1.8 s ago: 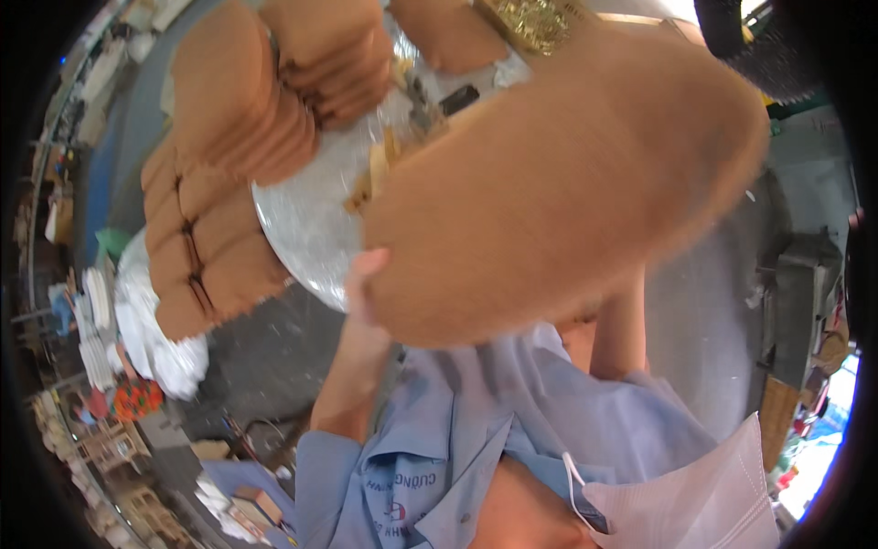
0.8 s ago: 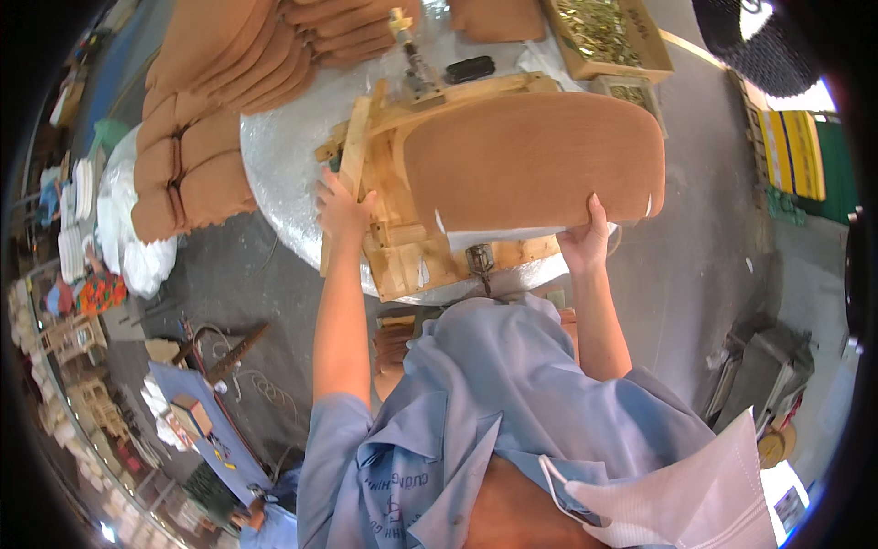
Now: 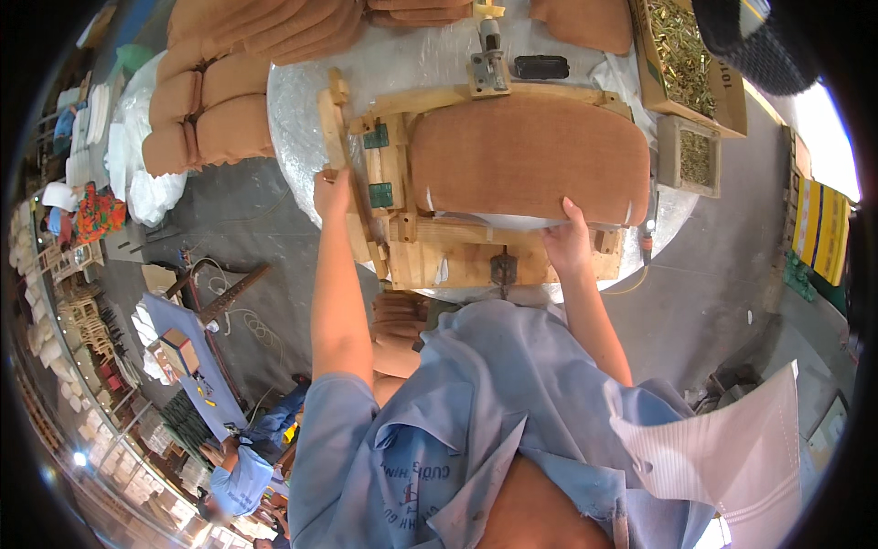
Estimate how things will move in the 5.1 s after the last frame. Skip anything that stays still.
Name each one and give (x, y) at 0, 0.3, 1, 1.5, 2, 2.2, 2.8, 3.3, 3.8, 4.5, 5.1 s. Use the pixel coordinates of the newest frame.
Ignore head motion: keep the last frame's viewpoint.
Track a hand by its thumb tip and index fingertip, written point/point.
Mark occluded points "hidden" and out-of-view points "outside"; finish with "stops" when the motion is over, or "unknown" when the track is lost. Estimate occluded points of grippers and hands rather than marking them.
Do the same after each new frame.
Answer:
brown upholstered cushion panel: (528, 158) (529, 159) (508, 156) (509, 157) (517, 161) (505, 160) stops
wooden bar with end blocks: (494, 235) (494, 235) (494, 235) (494, 235) (494, 235) (494, 235) (494, 235) (494, 235) (494, 235) (523, 227) (504, 182)
left hand: (349, 165)/(327, 171) (414, 167)/(367, 153) (376, 175)/(357, 164) (583, 134)/(569, 100) (534, 128)/(531, 106) (531, 126)/(528, 106) (400, 172)/(372, 167) (421, 121)/(410, 92) (421, 120)/(413, 94) (456, 237)/(462, 213) (434, 242)/(421, 214)
right hand: (566, 201)/(559, 189) (599, 211)/(594, 200) (576, 210)/(571, 212) (610, 144)/(616, 157) (618, 163)/(620, 176) (615, 160)/(617, 171) (574, 106)/(587, 90) (565, 112)/(577, 87) (559, 109)/(572, 84) (586, 243)/(607, 218) (583, 228)/(590, 210)

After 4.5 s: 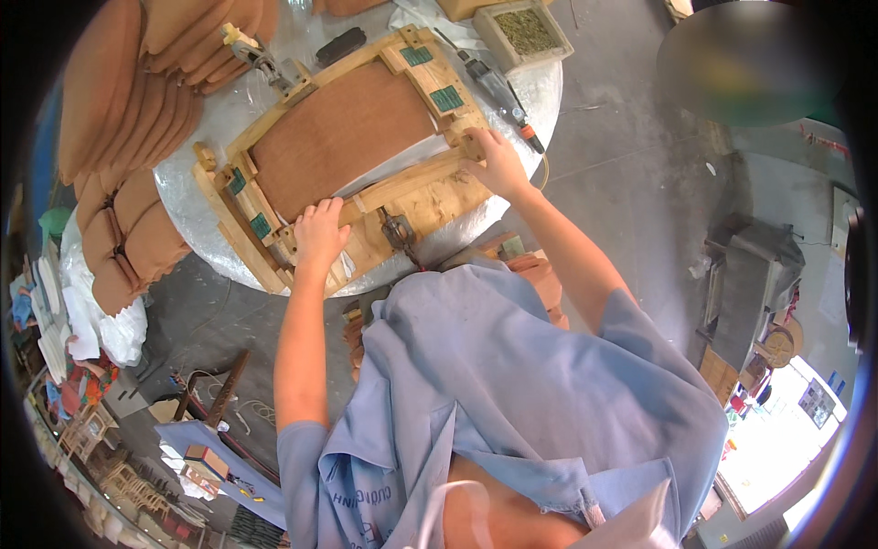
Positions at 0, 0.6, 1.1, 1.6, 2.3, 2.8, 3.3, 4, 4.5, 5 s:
wooden bar with end blocks: (395, 187) (353, 158) (373, 181) (382, 184) (387, 182) (364, 192) stops
red-handled toggle clamp: (398, 232) (398, 232) (398, 232) (398, 232) (398, 232) (408, 235) (385, 218) (394, 231) stops
left hand: (346, 230)/(339, 206) (319, 242)/(295, 224) (332, 244)/(314, 223) (332, 235)/(324, 209) (353, 216)/(326, 159) (364, 210)/(333, 154) (365, 213)/(340, 156) (287, 155)/(264, 134) (281, 147)/(268, 129) (269, 137)/(266, 132)
right hand: (463, 166)/(469, 132) (455, 155)/(451, 136) (455, 178)/(449, 151) (452, 152)/(458, 128) (444, 138)/(450, 127) (431, 260)/(441, 255) (383, 210)/(390, 201) (377, 60)/(378, 39) (363, 63)/(366, 51) (366, 56)/(377, 53)

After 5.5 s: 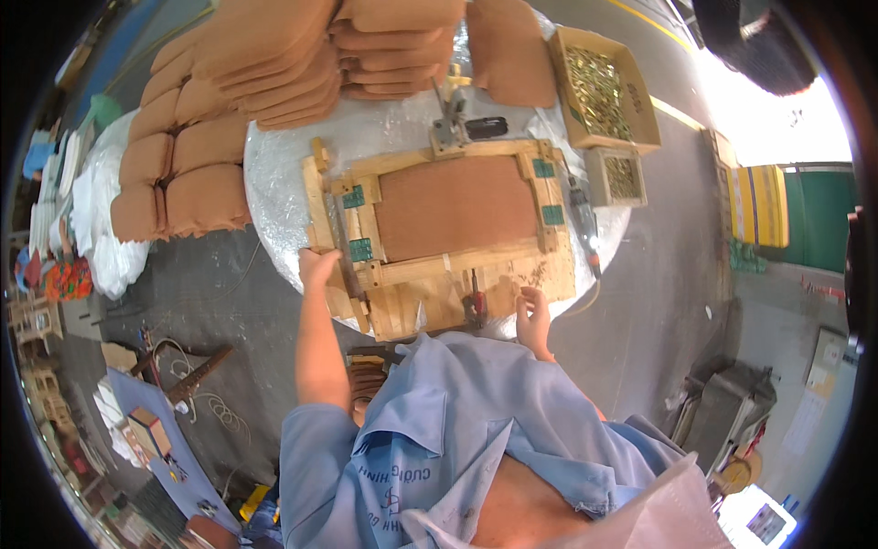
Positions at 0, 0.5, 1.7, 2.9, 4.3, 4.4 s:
long wooden bar with holes: (321, 233) (361, 207) (444, 175) (435, 175) (447, 184) (448, 182)
yellow-handled toggle clamp: (450, 121) (450, 121) (456, 116) (465, 123) (467, 134) (466, 131)
left hand: (337, 253)/(316, 251) (330, 261)/(311, 249) (428, 193)/(417, 168) (439, 192)/(433, 172) stops
right hand: (521, 298)/(524, 290) (550, 331)/(550, 326) (461, 61)/(459, 55) (462, 41)/(458, 56) (437, 78)/(438, 89) (436, 81)/(438, 90)

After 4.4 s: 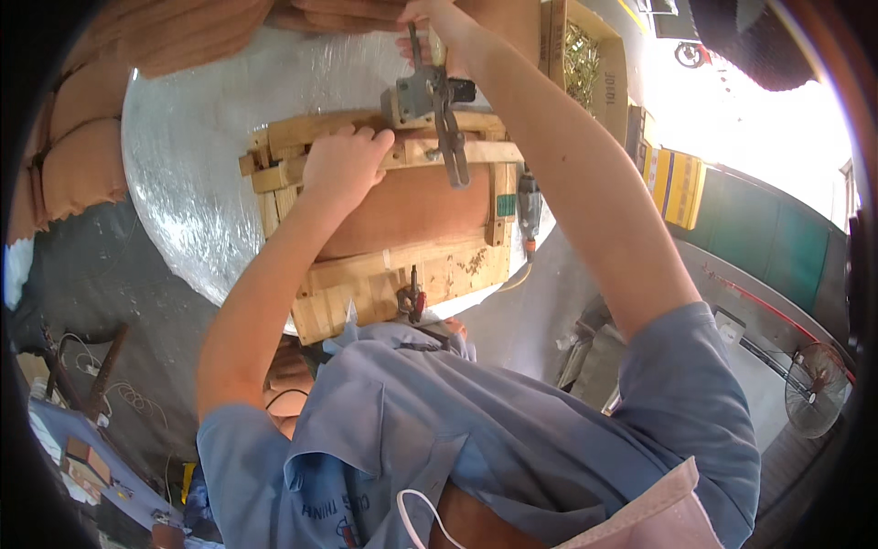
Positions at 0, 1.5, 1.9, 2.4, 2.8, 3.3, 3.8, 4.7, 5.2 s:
left hand: (379, 173)/(377, 143) (272, 236)/(248, 215) (261, 222)/(233, 212) (273, 232)/(237, 236) (272, 238)/(239, 244) (275, 233)/(240, 237) (277, 231)/(245, 234) (276, 229)/(245, 231) (395, 230)/(384, 209)
right hand: (407, 19)/(406, 31) (468, 206)/(488, 195) (499, 190)/(503, 183) (541, 102)/(555, 84) (528, 98)/(541, 80) (563, 93)/(576, 78) (537, 135)/(552, 127) (526, 151)/(525, 147) (491, 211)/(491, 205)

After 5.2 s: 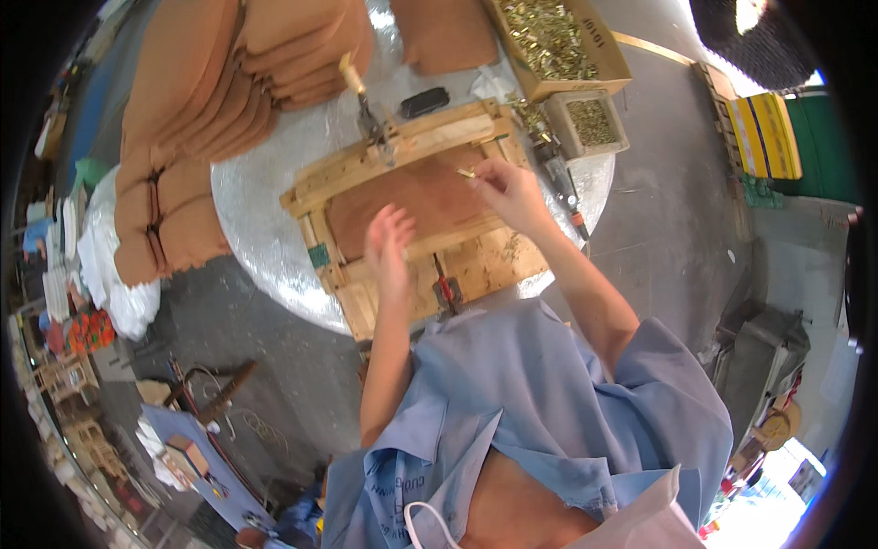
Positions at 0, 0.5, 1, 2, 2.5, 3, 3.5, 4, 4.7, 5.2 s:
small brass bracket: (466, 173) (459, 227) (440, 242) (433, 240) (429, 240) (400, 242) (349, 209) (333, 210) hidden hidden
small brass bracket: hidden hidden (544, 131) (486, 152) (484, 147) hidden hidden hidden hidden hidden
left hand: (388, 222)/(385, 209) (452, 219)/(459, 212) (431, 219)/(445, 215) (468, 222)/(473, 216) (400, 213)/(426, 205) (358, 226)/(390, 205) (329, 233)/(312, 229) (330, 232)/(310, 232) (321, 232)/(304, 230) (316, 232)/(298, 231)
right hand: (474, 183)/(479, 179) (456, 212)/(464, 217) (546, 114)/(547, 119) (482, 158)/(487, 157) (487, 159)/(492, 154) (405, 247)/(410, 238) (351, 213)/(361, 211) (336, 215)/(350, 214) (502, 262)/(512, 245) (508, 246)/(513, 242)

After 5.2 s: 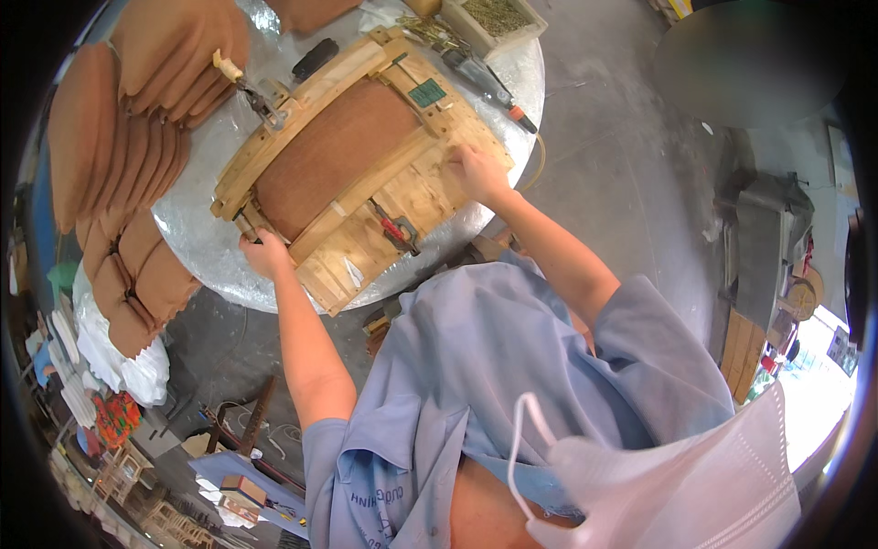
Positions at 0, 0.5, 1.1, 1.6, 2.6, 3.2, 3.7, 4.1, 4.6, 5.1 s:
grey electric screwdriver: (483, 80) (483, 80) (483, 80) (483, 80) (483, 80) (483, 80) (471, 78) (505, 87) (696, 111) (550, 80)
few small brass screws: (450, 162) (450, 164) (371, 218) (384, 224) (424, 187) (403, 191) (380, 179) (357, 204) (371, 181) (357, 183)
left hand: (257, 229)/(244, 235) (259, 226)/(241, 230) (332, 190)/(359, 168) (361, 194)/(371, 207) (416, 184)/(426, 198) (401, 181)/(412, 195) (374, 171)/(390, 189) (344, 199)/(365, 206) (357, 186)/(363, 181) (341, 190)/(347, 179)
right hand: (452, 167)/(457, 161) (449, 170)/(455, 166) (464, 177)/(469, 164) (471, 171)/(472, 167) (439, 189)/(444, 184) (438, 137)/(440, 139) (493, 69)/(474, 76) (520, 71)/(513, 80) (762, 127)/(732, 87) (579, 51)/(591, 35)

